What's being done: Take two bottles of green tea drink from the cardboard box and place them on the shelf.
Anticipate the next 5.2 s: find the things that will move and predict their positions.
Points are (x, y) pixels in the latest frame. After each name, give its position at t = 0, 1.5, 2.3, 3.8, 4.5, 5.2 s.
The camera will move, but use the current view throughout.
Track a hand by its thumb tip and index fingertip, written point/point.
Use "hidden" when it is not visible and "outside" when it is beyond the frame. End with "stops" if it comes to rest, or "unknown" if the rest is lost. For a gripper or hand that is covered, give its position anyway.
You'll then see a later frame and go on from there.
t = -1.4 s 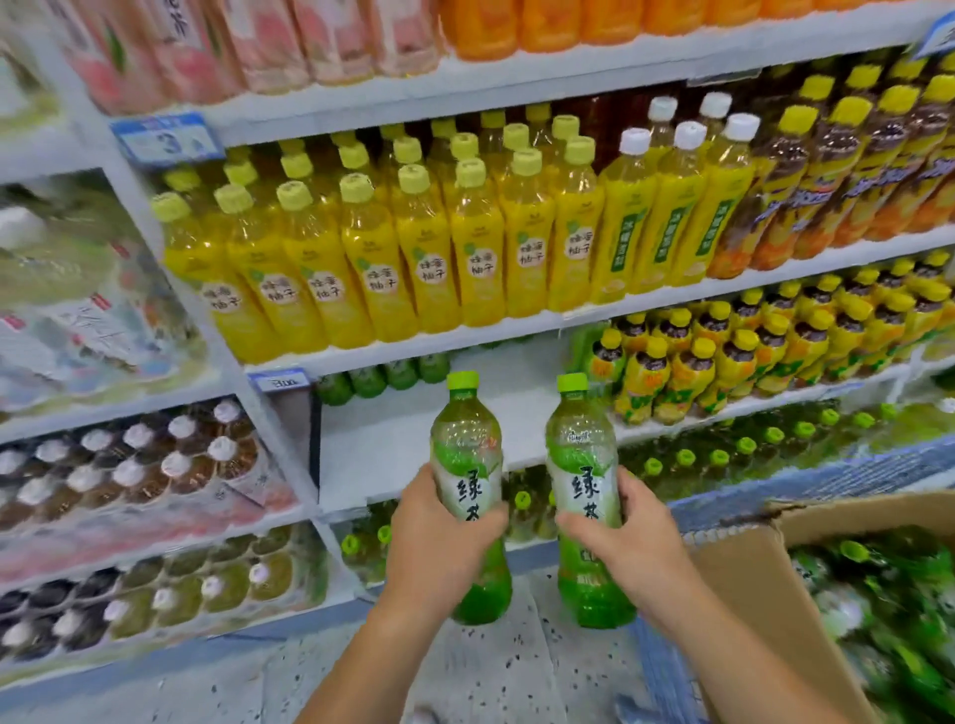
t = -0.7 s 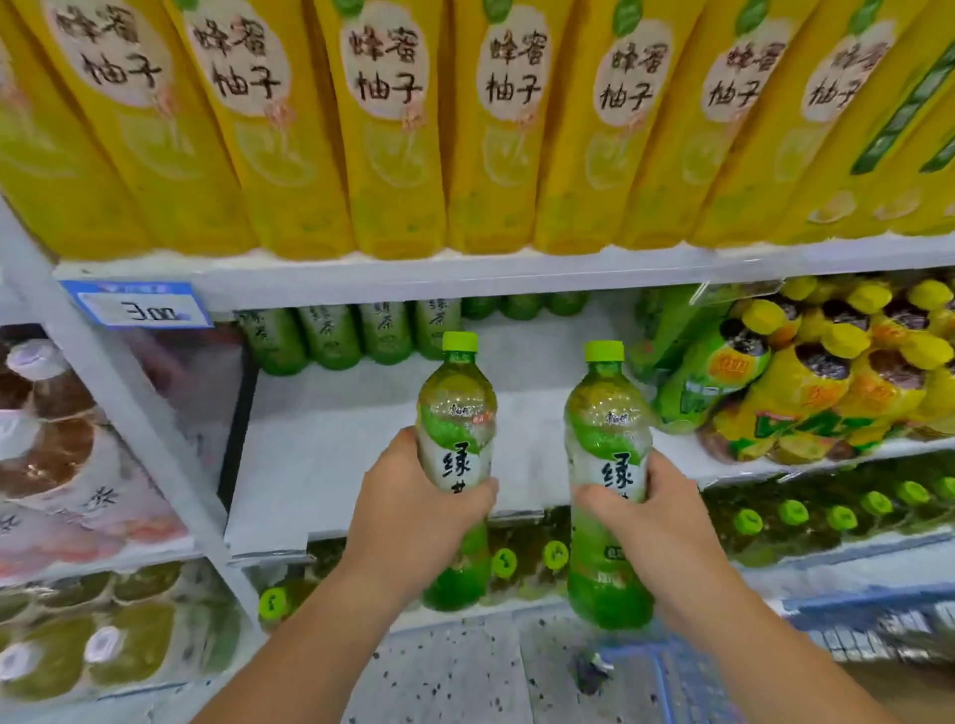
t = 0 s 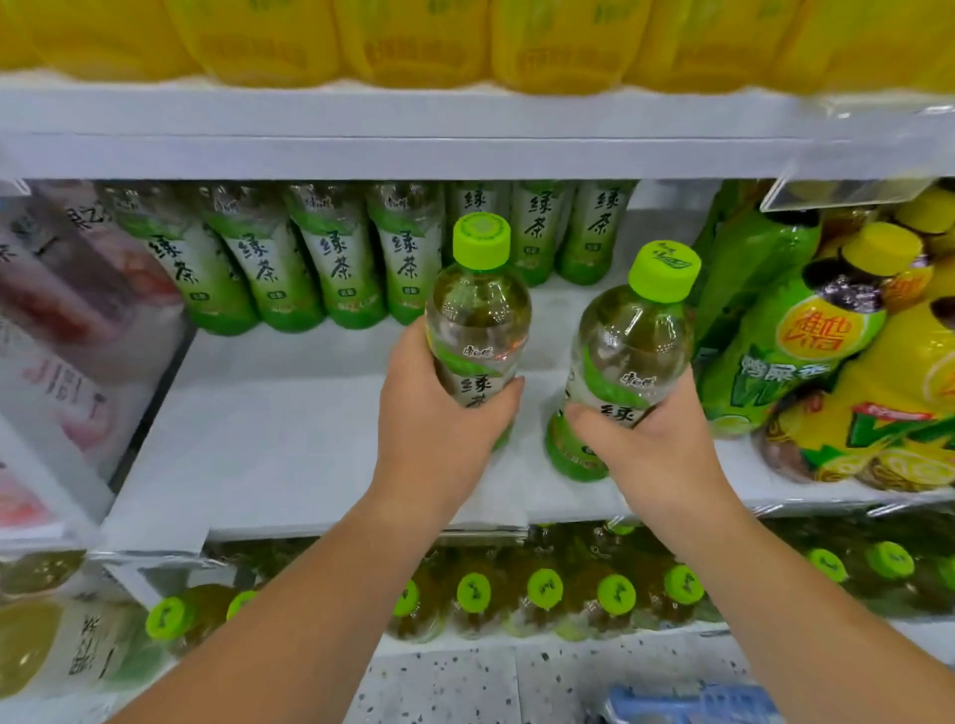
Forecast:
green tea bottle: (476, 336) (485, 271) (482, 264) (480, 289) stops
green tea bottle: (619, 366) (561, 270) (551, 262) (542, 282) stops
left hand: (526, 383)/(471, 318) (492, 335)/(463, 321) (486, 308)/(464, 338) (452, 352)/(454, 354) unknown
right hand: (563, 413)/(599, 338) (533, 340)/(557, 300) (528, 312)/(560, 280) (541, 367)/(553, 358) outside/(714, 710) unknown

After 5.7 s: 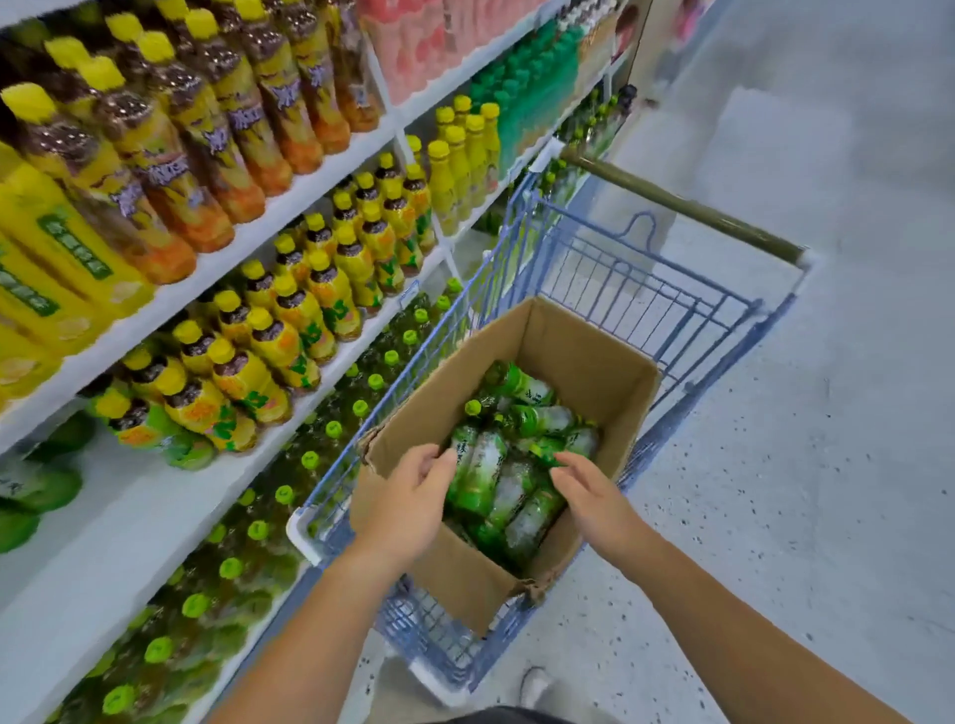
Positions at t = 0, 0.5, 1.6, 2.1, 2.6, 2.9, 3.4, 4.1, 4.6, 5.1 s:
green tea bottle: (482, 469) (482, 469) (482, 464) (474, 438) (463, 412) (448, 400) (393, 429) outside outside outside
green tea bottle: (542, 421) (542, 421) (536, 423) (538, 421) (538, 428) (535, 432) (538, 443) (317, 619) outside (35, 594)
left hand: (447, 444)/(440, 438) (482, 416)/(468, 420) (498, 477)/(473, 463) (489, 447)/(473, 441) (481, 425)/(473, 418) (475, 424)/(466, 401) (445, 435)/(417, 411) outside outside outside
right hand: (550, 464)/(550, 450) (540, 428)/(546, 433) (527, 413)/(531, 418) (521, 417)/(528, 421) (516, 436)/(528, 438) (509, 442)/(523, 440) (506, 456)/(526, 437) (288, 652)/(293, 588) outside (24, 611)/(41, 577)

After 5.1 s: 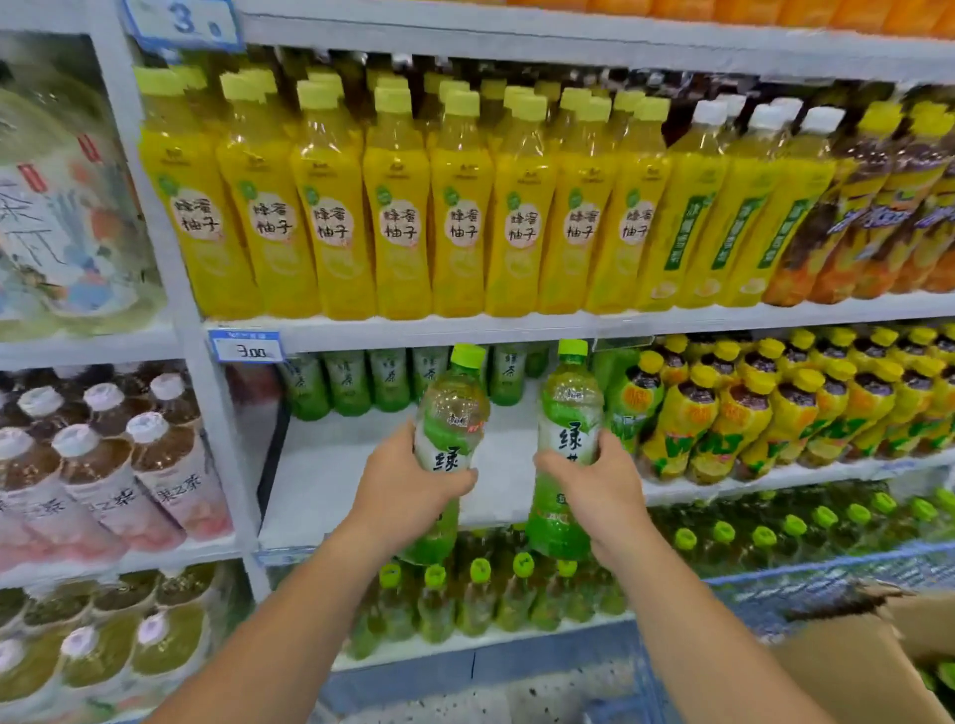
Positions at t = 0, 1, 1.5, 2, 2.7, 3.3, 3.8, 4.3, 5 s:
green tea bottle: (446, 452) (470, 426) (468, 416) (469, 417) (464, 417) (377, 430) (295, 403) (291, 394) (287, 414)
green tea bottle: (567, 448) (551, 404) (554, 354) (550, 346) (547, 356) stops
left hand: (475, 471)/(454, 443) (494, 465)/(474, 438) (490, 458)/(461, 429) (488, 461)/(461, 430) (481, 458)/(464, 434) (401, 473)/(388, 453) (319, 443)/(301, 433) (309, 437)/(294, 431) (327, 450)/(307, 432)
right hand: (538, 453)/(561, 439) (524, 440)/(552, 422) (531, 390)/(554, 374) (538, 378)/(550, 368) (521, 393)/(536, 377) (382, 448)/(383, 431) (304, 428)/(305, 420) (299, 418)/(299, 408) (360, 442)/(366, 429)

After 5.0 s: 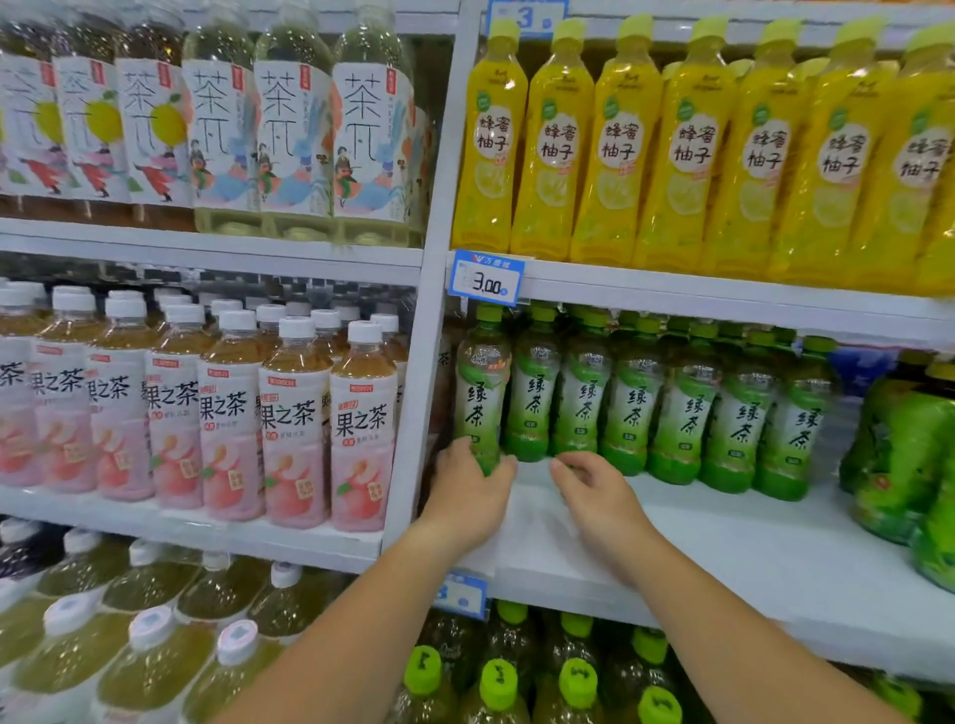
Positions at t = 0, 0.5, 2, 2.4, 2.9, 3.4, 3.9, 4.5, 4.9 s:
left hand: (512, 455)/(482, 442) (566, 513)/(560, 515) unknown
right hand: (553, 458)/(554, 454) (658, 540)/(648, 532) unknown

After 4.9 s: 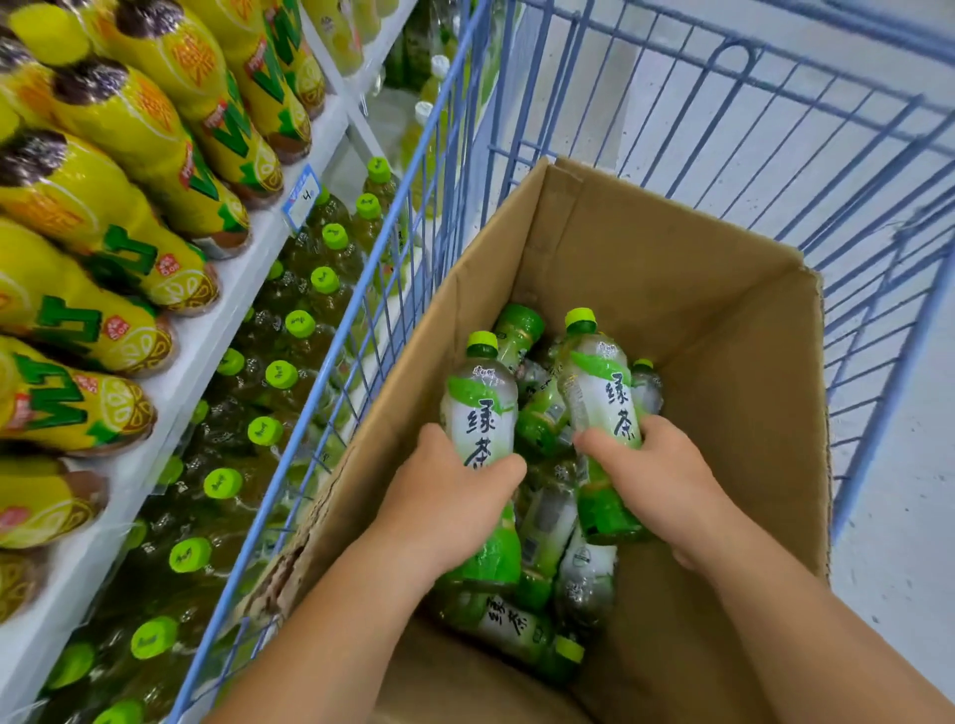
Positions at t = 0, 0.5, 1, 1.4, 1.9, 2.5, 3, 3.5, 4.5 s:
green tea bottle: (480, 460) (483, 434) (179, 707) outside hidden hidden outside outside outside
green tea bottle: (603, 425) (614, 430) (467, 593) outside outside outside outside outside outside
left hand: (515, 462)/(476, 455) (528, 461)/(487, 436) outside/(174, 691) outside unknown
right hand: (575, 432)/(590, 442) (592, 454)/(610, 451) (444, 641)/(479, 576) outside outside outside outside outside outside

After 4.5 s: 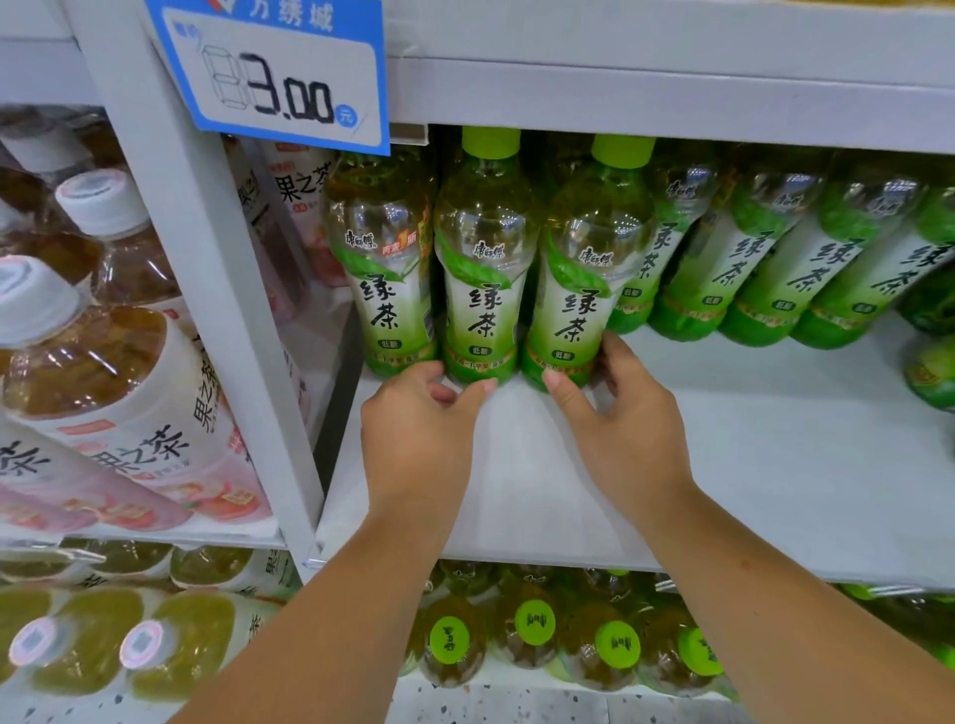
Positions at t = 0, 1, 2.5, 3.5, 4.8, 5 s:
green tea bottle: (485, 266) (484, 313) (484, 313) hidden hidden hidden
green tea bottle: (586, 269) (575, 290) hidden hidden hidden hidden
right hand: (551, 370)/(577, 320) (609, 408)/(621, 391) unknown

